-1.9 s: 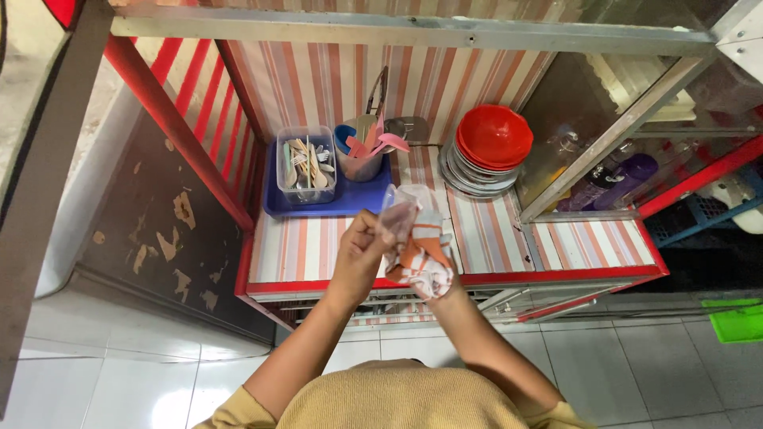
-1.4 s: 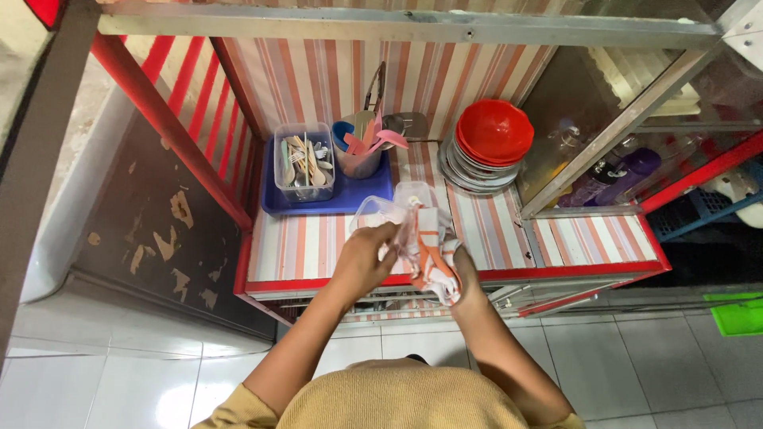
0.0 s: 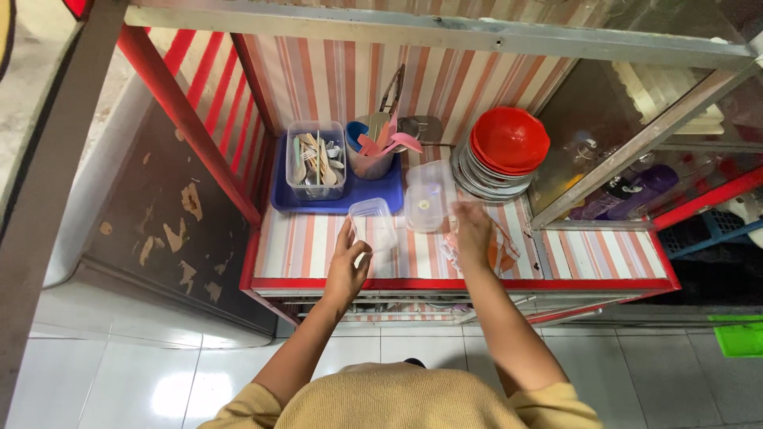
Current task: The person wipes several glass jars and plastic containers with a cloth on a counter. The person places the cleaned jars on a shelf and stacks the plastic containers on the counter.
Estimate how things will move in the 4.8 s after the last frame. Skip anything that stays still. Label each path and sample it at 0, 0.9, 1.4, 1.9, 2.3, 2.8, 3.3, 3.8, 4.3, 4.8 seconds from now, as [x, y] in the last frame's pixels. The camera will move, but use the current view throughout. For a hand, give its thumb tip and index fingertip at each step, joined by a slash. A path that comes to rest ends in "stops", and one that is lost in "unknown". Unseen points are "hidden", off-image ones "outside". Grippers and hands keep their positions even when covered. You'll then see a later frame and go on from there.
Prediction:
clear plastic container with blue sticker: [373, 225] [386, 214] [390, 214] [401, 245] [394, 239] [380, 262] [430, 200] [423, 203] stops
left hand: [370, 254]/[371, 252] [371, 229]/[362, 207] [373, 232]/[368, 206] [382, 244]/[400, 224] [352, 215]/[374, 219] [370, 226]/[372, 243] [377, 227]/[377, 221] [386, 243]/[384, 234] [407, 219]/[397, 215] [410, 215]/[406, 214]
right hand: [457, 203]/[458, 205] [403, 235]/[405, 233] [413, 232]/[419, 213] [415, 216]/[406, 213] [423, 213]/[409, 221] [406, 255]/[400, 259] [453, 211]/[447, 214] [442, 213]/[440, 210] [446, 211]/[447, 201] [441, 216]/[440, 205]

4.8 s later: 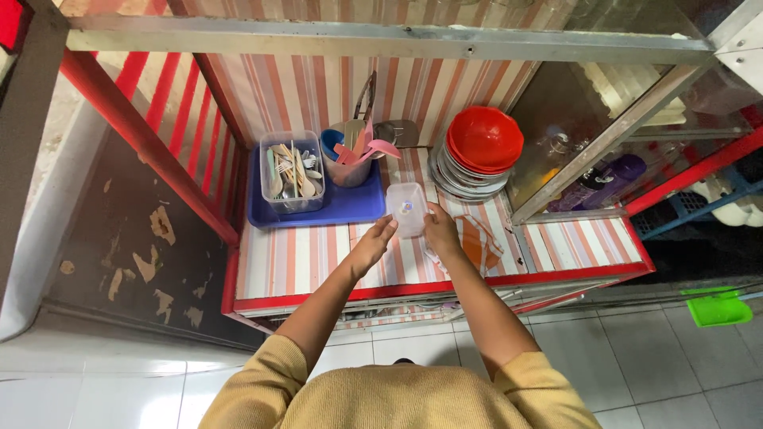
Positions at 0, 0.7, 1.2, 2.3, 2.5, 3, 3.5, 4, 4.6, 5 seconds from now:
clear plastic container with blue sticker: [405, 207] [408, 205] [409, 205] [410, 213] [408, 212] [425, 183] [472, 149] [499, 139] [518, 131] [542, 98]
clear plastic containers with yellow sticker: [407, 219] [407, 219] [407, 219] [424, 221] [425, 222] [451, 199] [528, 176] [591, 172] [629, 173] [692, 157]
left hand: [395, 219]/[391, 218] [398, 218]/[392, 211] [404, 219]/[396, 210] [392, 234]/[395, 229] [394, 236]/[394, 229] [409, 218]/[405, 204] [454, 196]/[447, 178] [486, 190]/[475, 177] [501, 193]/[485, 173] [515, 178]/[498, 150]
right hand: [427, 216]/[424, 205] [424, 213]/[423, 205] [426, 215]/[422, 206] [433, 217]/[426, 212] [434, 221]/[428, 214] [457, 216]/[452, 197] [490, 207]/[499, 179] [525, 201]/[530, 169] [527, 203]/[540, 164] [544, 189]/[568, 155]

